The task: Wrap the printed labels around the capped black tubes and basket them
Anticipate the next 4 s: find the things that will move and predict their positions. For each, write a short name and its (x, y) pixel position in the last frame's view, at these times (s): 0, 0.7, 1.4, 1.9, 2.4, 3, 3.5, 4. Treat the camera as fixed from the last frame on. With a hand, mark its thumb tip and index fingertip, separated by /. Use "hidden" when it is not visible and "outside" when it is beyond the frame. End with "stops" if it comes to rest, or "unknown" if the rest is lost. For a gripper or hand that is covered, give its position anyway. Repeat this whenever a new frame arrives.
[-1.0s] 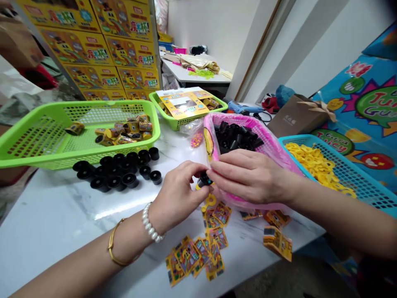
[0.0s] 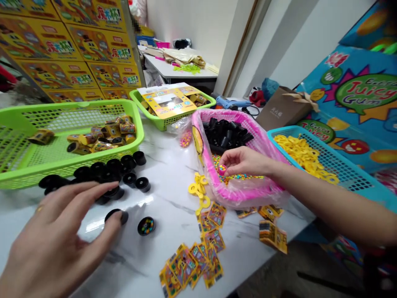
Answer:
black plastic tube: hidden (182, 174) (192, 179) (169, 174) (167, 180) stops
black plastic tube: hidden hidden hidden hidden hidden hidden (189, 166) (193, 179)
small pink scoop: (221, 169) (218, 161) (223, 160) (225, 160) (223, 160) (220, 161) (221, 158) (210, 173)
left hand: (124, 209)/(125, 183) (190, 179)/(190, 173) (202, 185)/(200, 185) (175, 182)/(177, 173) (161, 187)/(166, 170) (135, 183)/(138, 179) (191, 176)/(194, 164) (204, 191)/(205, 180)
right hand: (223, 176)/(221, 171) (219, 173)/(218, 163) (205, 184)/(206, 185) (228, 159)/(228, 161) (217, 172)/(215, 172) (220, 169)/(220, 163) (220, 167)/(220, 160) (216, 178)/(212, 174)

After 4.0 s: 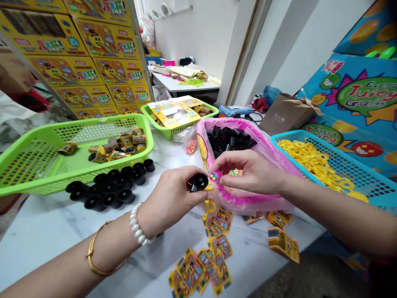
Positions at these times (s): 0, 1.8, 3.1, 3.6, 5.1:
black plastic tube: (173, 185) (173, 185) (173, 185) (174, 195) (168, 202)
black plastic tube: (198, 182) (155, 203) (148, 195) (160, 209) (156, 206)
small pink scoop: (214, 176) hidden (167, 189) hidden (238, 166)
left hand: (209, 193)/(210, 183) (167, 213)/(167, 190) (149, 210)/(153, 198) (147, 215)/(163, 207) (145, 166)/(148, 171)
right hand: (219, 180)/(215, 177) (269, 198)/(266, 198) (147, 198)/(146, 188) (177, 200)/(165, 196) (241, 176)/(235, 175)

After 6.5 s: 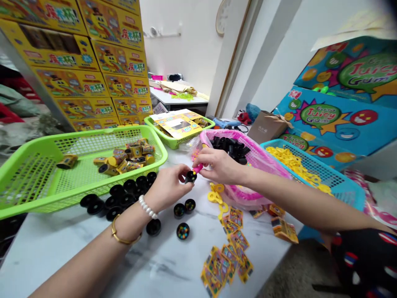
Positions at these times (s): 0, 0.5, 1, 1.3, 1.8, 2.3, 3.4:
black plastic tube: (190, 176) (189, 178) (168, 190) (166, 195) stops
small pink scoop: (198, 167) (221, 169) (236, 171) (234, 170) (230, 170) hidden hidden
left hand: (190, 184)/(193, 178) (189, 185)/(191, 180) (164, 195)/(169, 190) (160, 197)/(168, 193) (156, 185)/(151, 190) (156, 187)/(150, 191) (121, 242)/(116, 226)
right hand: (200, 171)/(195, 171) (197, 176)/(195, 176) (238, 171)/(237, 171) (232, 177)/(232, 179) (232, 175)/(229, 172) (236, 183)/(237, 186) (232, 181)/(231, 179)

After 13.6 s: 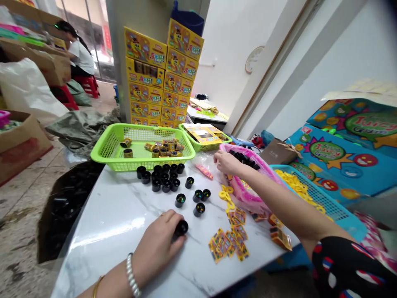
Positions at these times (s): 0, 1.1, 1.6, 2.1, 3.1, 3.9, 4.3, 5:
black plastic tube: (181, 228) (178, 229) (178, 227) (177, 230) (183, 233) (188, 242) stops
left hand: (179, 236)/(185, 228) (176, 236)/(182, 228) (178, 235)/(182, 228) (176, 242)/(181, 231) (183, 242)/(186, 231) (189, 252)/(191, 240) stops

